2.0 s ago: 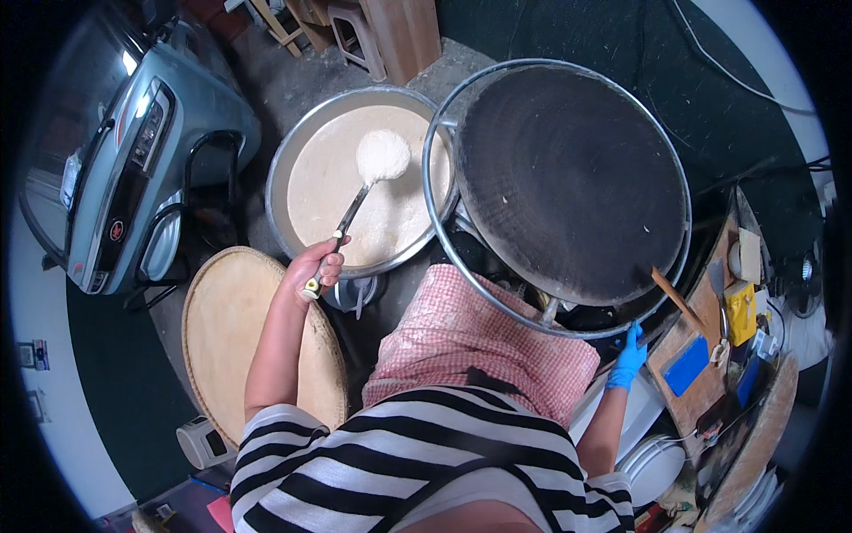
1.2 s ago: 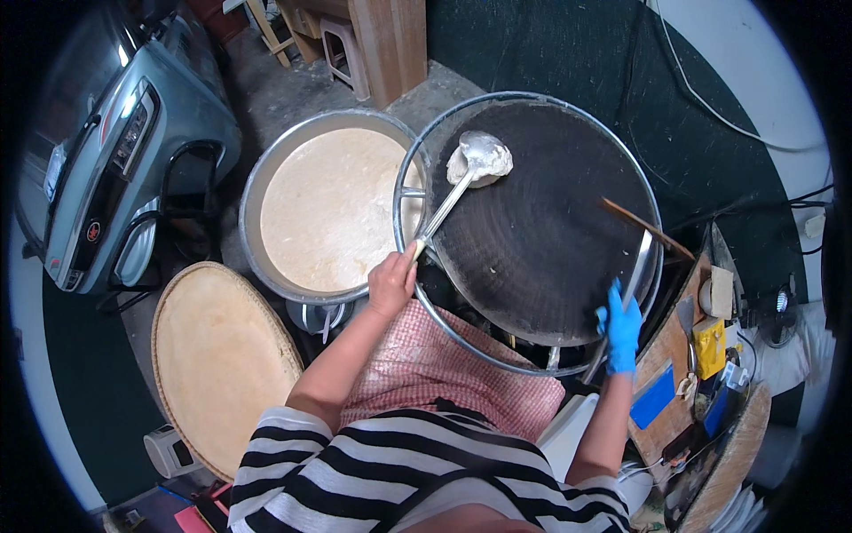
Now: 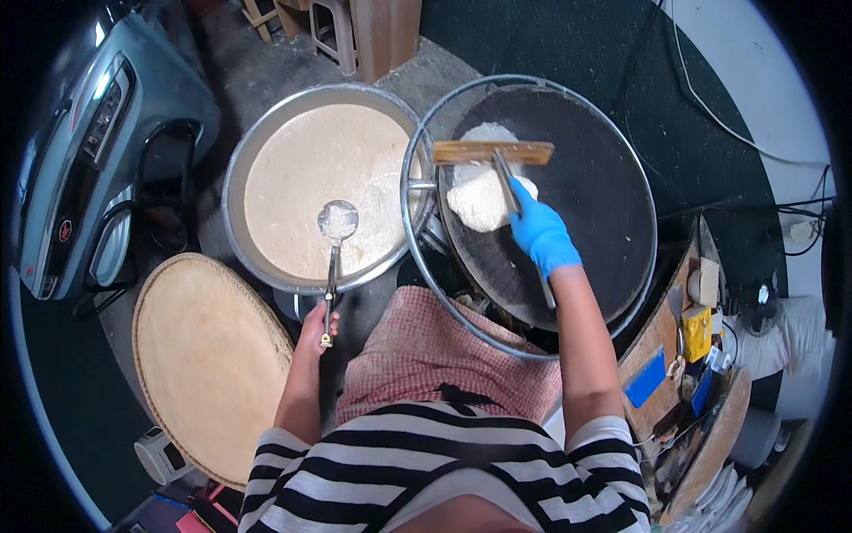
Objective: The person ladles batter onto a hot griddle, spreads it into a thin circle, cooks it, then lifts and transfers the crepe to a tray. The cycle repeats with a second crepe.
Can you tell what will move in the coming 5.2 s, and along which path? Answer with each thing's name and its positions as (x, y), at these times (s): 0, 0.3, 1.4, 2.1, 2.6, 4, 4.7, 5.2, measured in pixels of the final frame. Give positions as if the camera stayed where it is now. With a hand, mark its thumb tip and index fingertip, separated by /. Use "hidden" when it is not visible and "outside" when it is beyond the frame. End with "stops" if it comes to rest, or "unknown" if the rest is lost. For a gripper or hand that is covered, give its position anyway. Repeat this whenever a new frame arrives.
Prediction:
T-shaped wooden spreader with metal handle: (507, 184) (515, 222) (516, 217) (541, 253) (539, 235) (516, 214) (543, 255) (537, 240)
left hand: (324, 300)/(333, 301) (392, 296)/(386, 288) (415, 235)/(417, 243) (432, 272)/(430, 278) (438, 294)/(441, 296) (420, 247)/(420, 252) (429, 269)/(427, 276) (432, 289)/(435, 292)
right hand: (516, 218)/(516, 183) (532, 268)/(527, 230) (528, 259)/(527, 221) (555, 299)/(551, 259) (548, 279)/(547, 241) (533, 261)/(530, 226) (558, 302)/(556, 266) (550, 285)/(549, 248)

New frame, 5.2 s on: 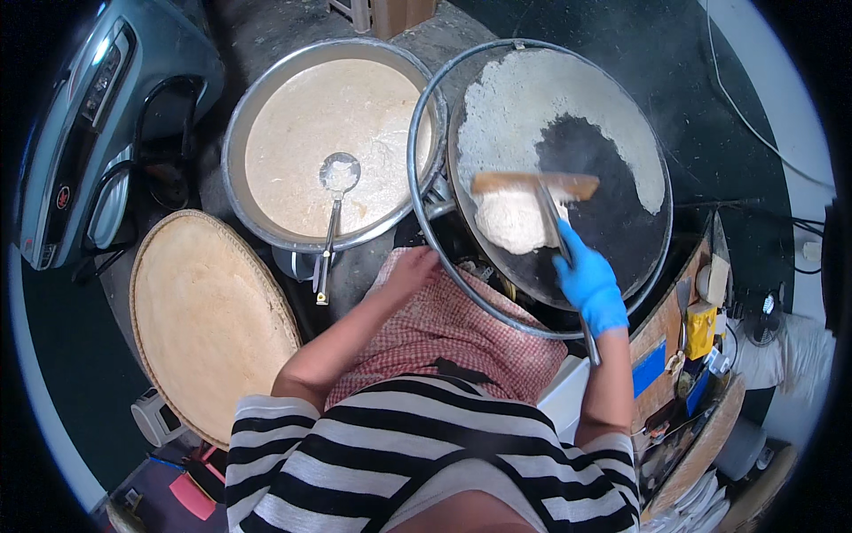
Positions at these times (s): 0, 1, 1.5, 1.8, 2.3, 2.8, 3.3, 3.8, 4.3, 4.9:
T-shaped wooden spreader with metal handle: (550, 211) (522, 183) (532, 202) (532, 180) (524, 191) (532, 197) (531, 190) (518, 136) (559, 130) (594, 181)
left hand: (434, 253)/(437, 256) (445, 250)/(443, 254) (420, 207)/(424, 213) (445, 255)/(442, 260) (418, 204)/(422, 208) (437, 234)/(435, 238) (431, 228)/(433, 232) (414, 197)/(416, 198) (398, 193)/(404, 198) (436, 259)/(437, 263)
right hand: (559, 260)/(561, 220) (538, 236)/(538, 198) (544, 258)/(543, 217) (543, 228)/(544, 191) (543, 249)/(542, 210) (548, 255)/(544, 214) (552, 247)/(545, 206) (562, 167)/(546, 142) (593, 163)/(587, 143) (616, 212)/(614, 193)

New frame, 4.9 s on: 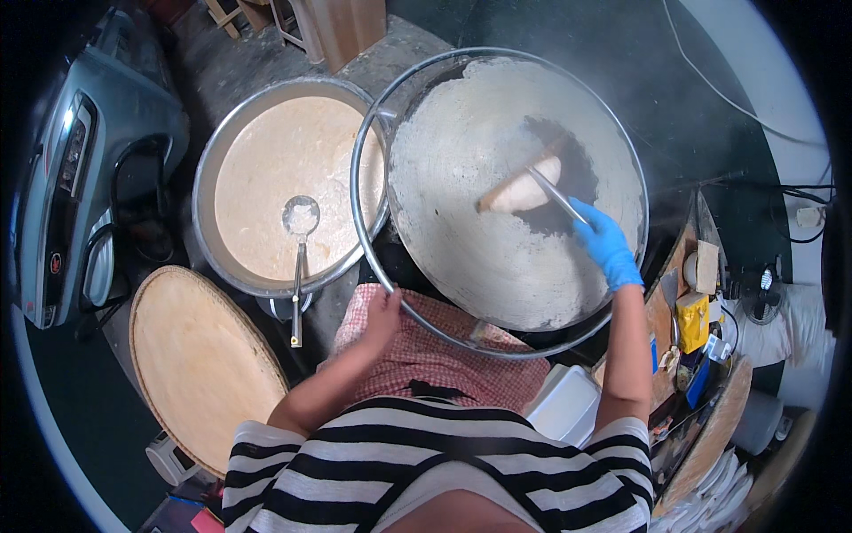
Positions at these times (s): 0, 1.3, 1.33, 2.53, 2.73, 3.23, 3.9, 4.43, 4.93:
T-shaped wooden spreader with metal handle: (550, 189) (562, 207) (562, 208) (543, 246) (519, 278) (563, 244) (473, 186) (563, 235) (525, 278)
left hand: (398, 291)/(401, 295) (362, 244)/(367, 251) (368, 254)/(373, 261) (404, 287)/(411, 295) (403, 284)/(408, 294) (416, 297)/(417, 301) (391, 261)/(394, 270) (457, 334)/(451, 338) (522, 319)/(519, 315)
right hand: (577, 220)/(573, 198) (592, 239)/(588, 216) (592, 238)/(586, 215) (550, 296)/(557, 268) (525, 328)/(534, 297) (586, 279)/(582, 268) (502, 222)/(501, 212) (561, 275)/(567, 257) (530, 353)/(568, 331)

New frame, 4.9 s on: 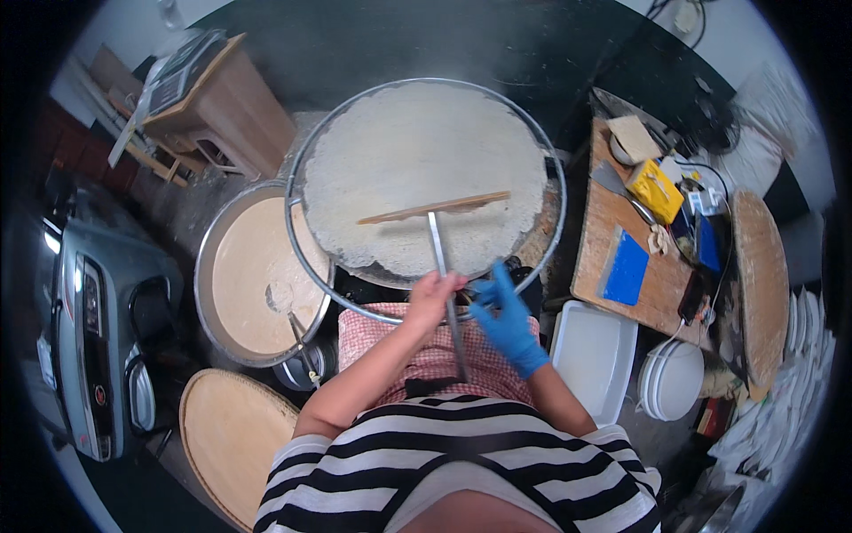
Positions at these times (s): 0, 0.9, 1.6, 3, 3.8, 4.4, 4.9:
T-shaped wooden spreader with metal handle: (437, 240) (299, 302) (298, 286) (301, 317) (332, 276) (395, 235) (347, 258)
blue plastic scraper: (624, 268) (614, 287) (415, 278) (391, 285) (385, 283) (504, 240) (510, 241)
left hand: (452, 273)/(455, 274) (326, 321)/(337, 308) (293, 307)/(325, 299) (299, 337)/(328, 346) (341, 306)/(352, 310) (391, 272)/(412, 271) (349, 294)/(367, 290)
right hand: (485, 301)/(508, 264) (608, 295)/(638, 286) (434, 289)/(421, 273) (404, 292)/(392, 281) (456, 296)/(403, 270) (537, 261)/(517, 237) (544, 259)/(526, 239)

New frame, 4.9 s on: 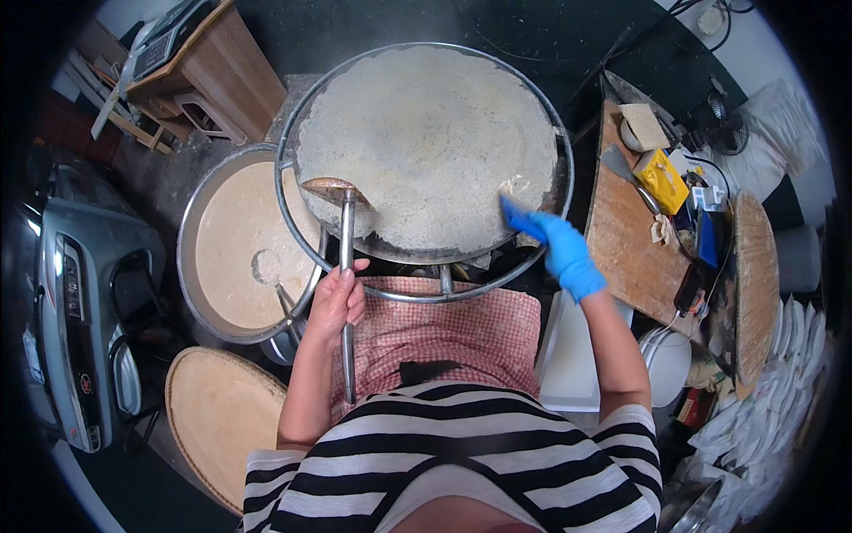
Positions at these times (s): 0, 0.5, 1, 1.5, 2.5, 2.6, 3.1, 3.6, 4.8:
T-shaped wooden spreader with metal handle: (347, 229) (341, 234) (319, 236) (321, 234) (291, 251) (290, 253) (281, 270) (281, 271) (280, 278)
blue plastic scraper: (520, 219) (506, 247) (549, 162) (513, 258) (535, 217) (526, 242) (540, 185) (514, 215) (531, 171)
left hand: (349, 269)/(368, 264) (344, 274)/(362, 269) (326, 274)/(344, 266) (328, 270)/(345, 262) (316, 280)/(320, 276) (316, 279)/(319, 277) (311, 290)/(312, 291) stops
right hand: (552, 239)/(535, 217) (544, 260)/(519, 238) (567, 186)/(557, 164) (546, 276)/(527, 252) (557, 232)/(546, 217) (555, 256)/(537, 236) (558, 209)/(544, 189) (541, 245)/(520, 220) (549, 196)/(539, 173)

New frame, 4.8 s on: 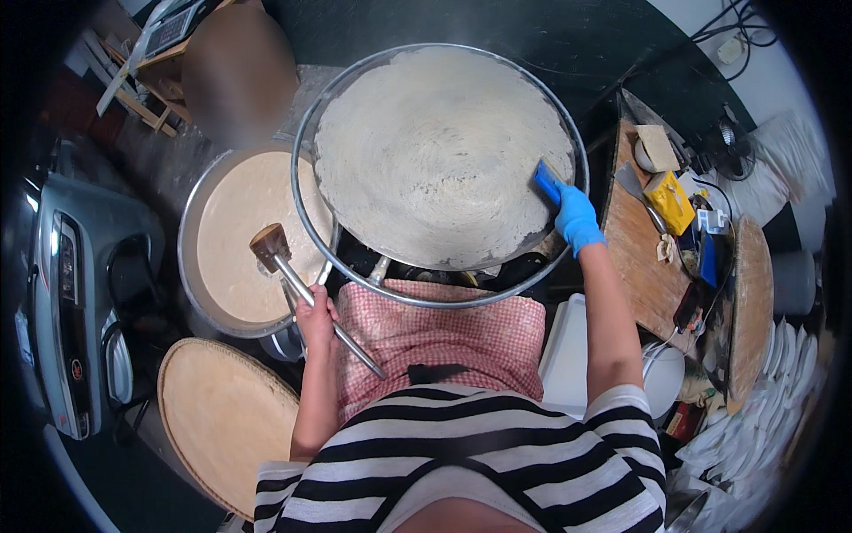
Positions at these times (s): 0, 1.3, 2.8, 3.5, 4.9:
T-shaped wooden spreader with metal handle: (290, 273) (282, 290) stops
blue plastic scraper: (549, 183) (457, 233) (423, 264) (437, 249) (429, 251)
right hand: (564, 209)/(556, 185) (464, 235)/(464, 229) (442, 275)/(419, 256) (474, 268)/(446, 243) (432, 271)/(411, 246)

